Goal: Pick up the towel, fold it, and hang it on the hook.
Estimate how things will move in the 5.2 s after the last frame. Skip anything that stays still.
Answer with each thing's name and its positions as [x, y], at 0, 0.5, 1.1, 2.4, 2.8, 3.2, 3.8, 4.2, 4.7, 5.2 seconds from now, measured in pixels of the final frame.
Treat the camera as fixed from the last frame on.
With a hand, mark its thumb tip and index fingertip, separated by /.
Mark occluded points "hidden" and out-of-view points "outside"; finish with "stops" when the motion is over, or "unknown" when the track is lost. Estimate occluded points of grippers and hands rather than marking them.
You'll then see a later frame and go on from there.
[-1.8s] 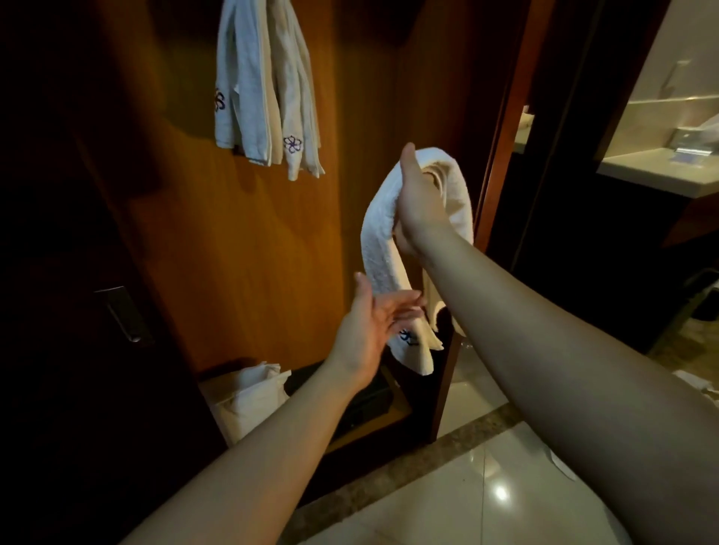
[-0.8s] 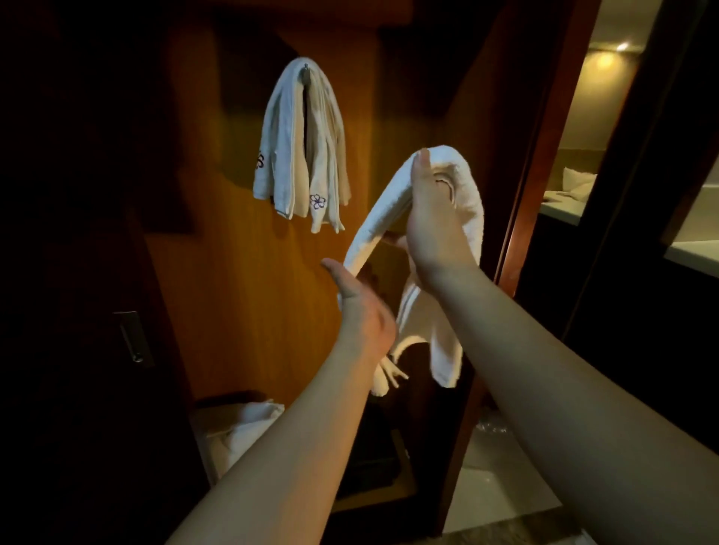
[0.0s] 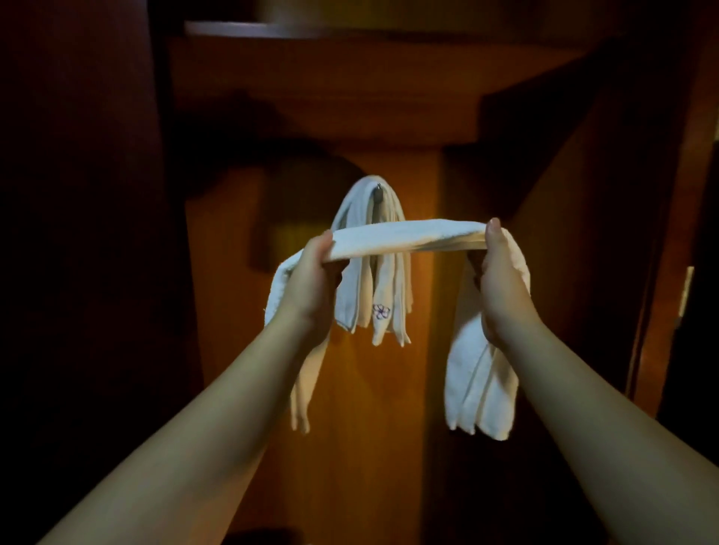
white towel with dark blue flower: [404, 236] [357, 159] [372, 179] [378, 182] [381, 187] [342, 279] hidden hidden hidden hidden
left hand: [337, 238]/[351, 241] [307, 155]/[326, 172] [326, 174]/[345, 190] [343, 246]/[348, 264] [356, 296]/[362, 309] [405, 459]/[399, 438] outside outside outside outside
right hand: [488, 219]/[464, 230] [418, 134]/[423, 143] [428, 173]/[420, 193] [413, 245]/[399, 265] [413, 299]/[401, 322] [467, 484]/[481, 472] outside outside outside outside

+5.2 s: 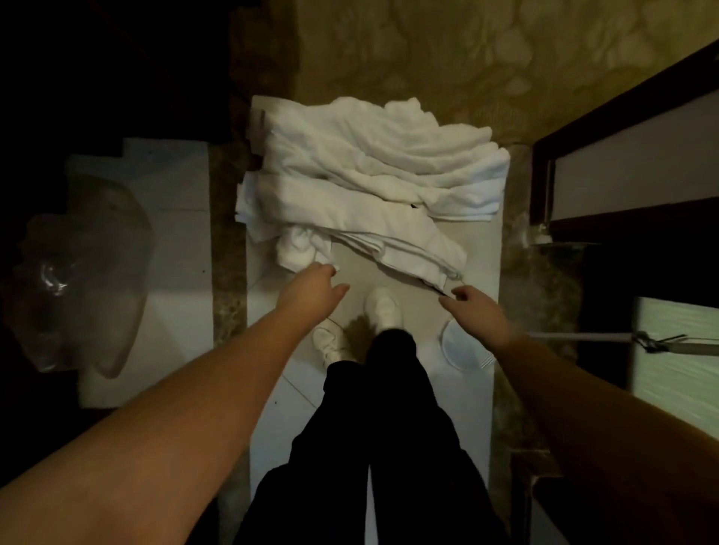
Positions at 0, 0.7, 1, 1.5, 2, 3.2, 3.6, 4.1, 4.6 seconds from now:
white towel with red flower: [354, 216] [350, 214] [384, 234] [393, 239] [384, 213] hidden hidden hidden hidden
left hand: [346, 284]/[330, 270] [405, 243]/[406, 230] [407, 222]/[405, 226] [403, 209]/[403, 214] [415, 159]/[427, 165] unknown
right hand: [440, 298]/[452, 291] [417, 255]/[433, 241] [416, 248]/[427, 239] [415, 239]/[433, 226] [416, 198]/[421, 180] unknown

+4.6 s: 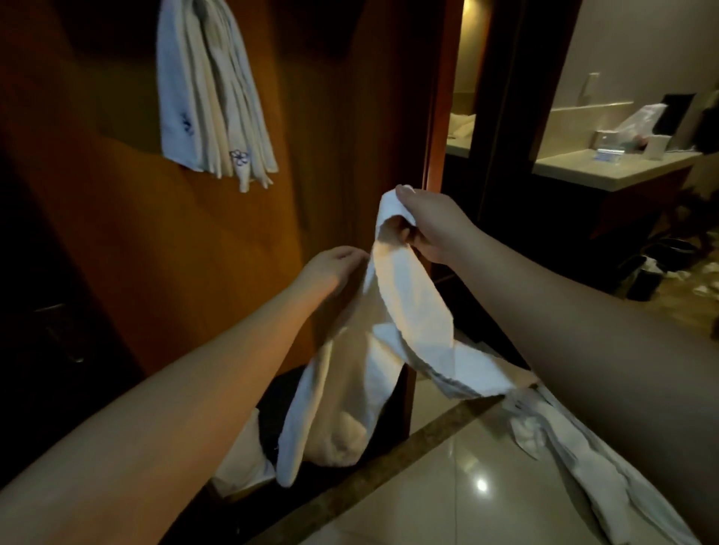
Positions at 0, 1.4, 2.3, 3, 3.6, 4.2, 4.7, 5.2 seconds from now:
white towel with red flower: [376, 337] [368, 332] [334, 333] [339, 428] [335, 448] [336, 451] [331, 448] [351, 420]
left hand: [362, 246]/[371, 257] [252, 266]/[250, 273] [205, 258]/[219, 262] [261, 355]/[267, 366] [328, 379]/[337, 374] [305, 358]/[347, 361] [310, 353]/[350, 358] [321, 367]/[309, 357]
right hand: [396, 189]/[397, 196] [452, 195]/[447, 199] [445, 231]/[443, 238] [395, 340]/[394, 344] [347, 376]/[329, 368] [334, 400]/[343, 359] [339, 388]/[338, 356] [374, 333]/[356, 325]

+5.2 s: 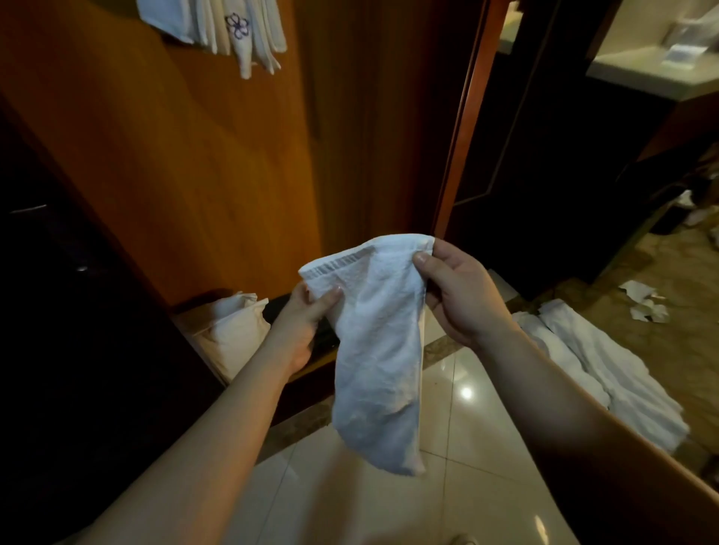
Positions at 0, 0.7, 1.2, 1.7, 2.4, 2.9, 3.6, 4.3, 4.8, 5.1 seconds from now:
white towel with red flower: [380, 343] [365, 318] [357, 327] [385, 324] [405, 257] [384, 249] [419, 298] [429, 322] [431, 320] [431, 316]
left hand: [347, 288]/[329, 276] [340, 245]/[345, 231] [309, 246]/[303, 237] [335, 244]/[338, 218] [355, 134]/[360, 146] [353, 81]/[356, 90] [365, 210]/[379, 219] [403, 227]/[408, 238] [420, 208]/[409, 218] [428, 195]/[418, 220]
right hand: [412, 252]/[392, 241] [458, 263]/[453, 258] [438, 258]/[444, 258] [461, 206]/[456, 209] [477, 148]/[454, 150] [465, 122]/[445, 116] [449, 212]/[431, 223] [437, 231]/[413, 231] [407, 286]/[411, 207] [415, 257]/[414, 207]

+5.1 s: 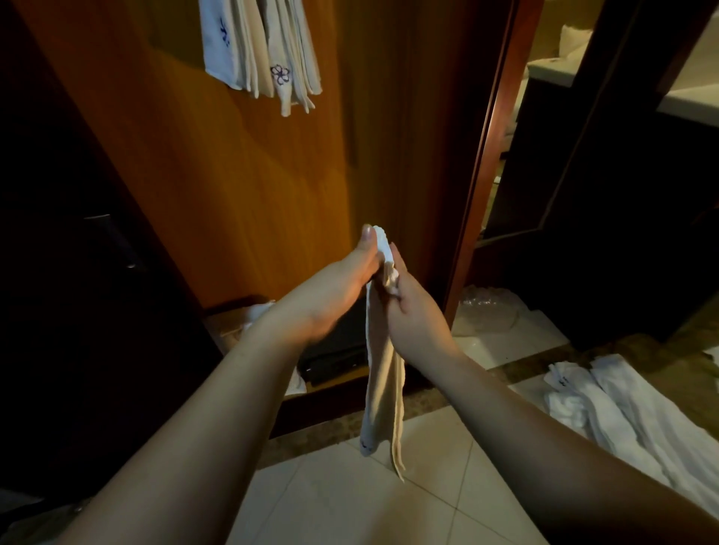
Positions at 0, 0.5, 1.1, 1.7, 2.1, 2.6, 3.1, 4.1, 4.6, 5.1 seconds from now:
white towel with red flower: [384, 348] [392, 318] [377, 276] [374, 262] [387, 264] [384, 267] [400, 229] [416, 183] [427, 112] [441, 97]
left hand: [373, 234]/[390, 255] [379, 253]/[380, 240] [364, 135]/[362, 150] [334, 90]/[325, 101] [344, 91]/[334, 102] [344, 108]/[346, 117] [299, 165]/[357, 193] [379, 297]/[389, 284] [411, 234]/[369, 193] [358, 227]/[362, 221]
right hand: [380, 290]/[387, 242] [397, 192]/[384, 180] [420, 209]/[386, 225] [378, 267]/[367, 258] [407, 266]/[381, 253] [428, 262]/[387, 260] [417, 177]/[382, 202] [462, 87]/[443, 118] [448, 60]/[427, 103] [466, 45]/[481, 74]

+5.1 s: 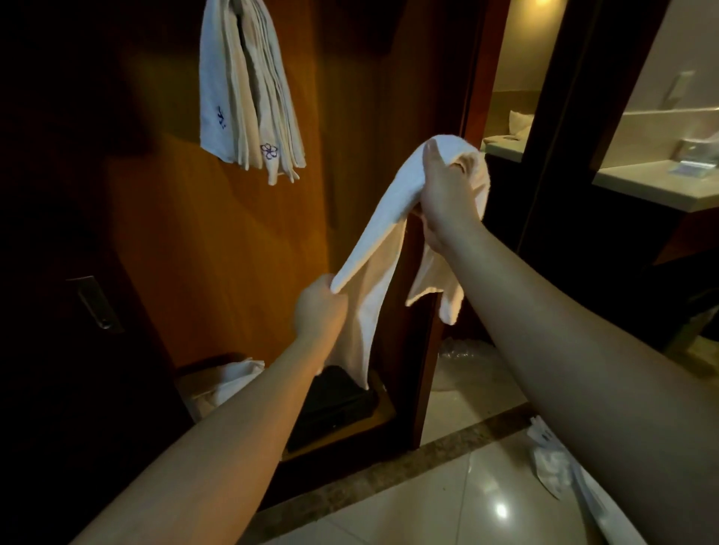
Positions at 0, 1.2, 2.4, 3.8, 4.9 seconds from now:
white towel with red flower: [410, 180] [394, 256] [395, 258] [369, 138] outside
left hand: [340, 288]/[343, 283] [257, 299]/[248, 283] [276, 365]/[259, 342] [330, 231]/[388, 209] outside/[170, 2]
right hand: [428, 145]/[442, 163] [485, 212]/[467, 223] [475, 229]/[449, 231] [417, 105]/[383, 131] outside

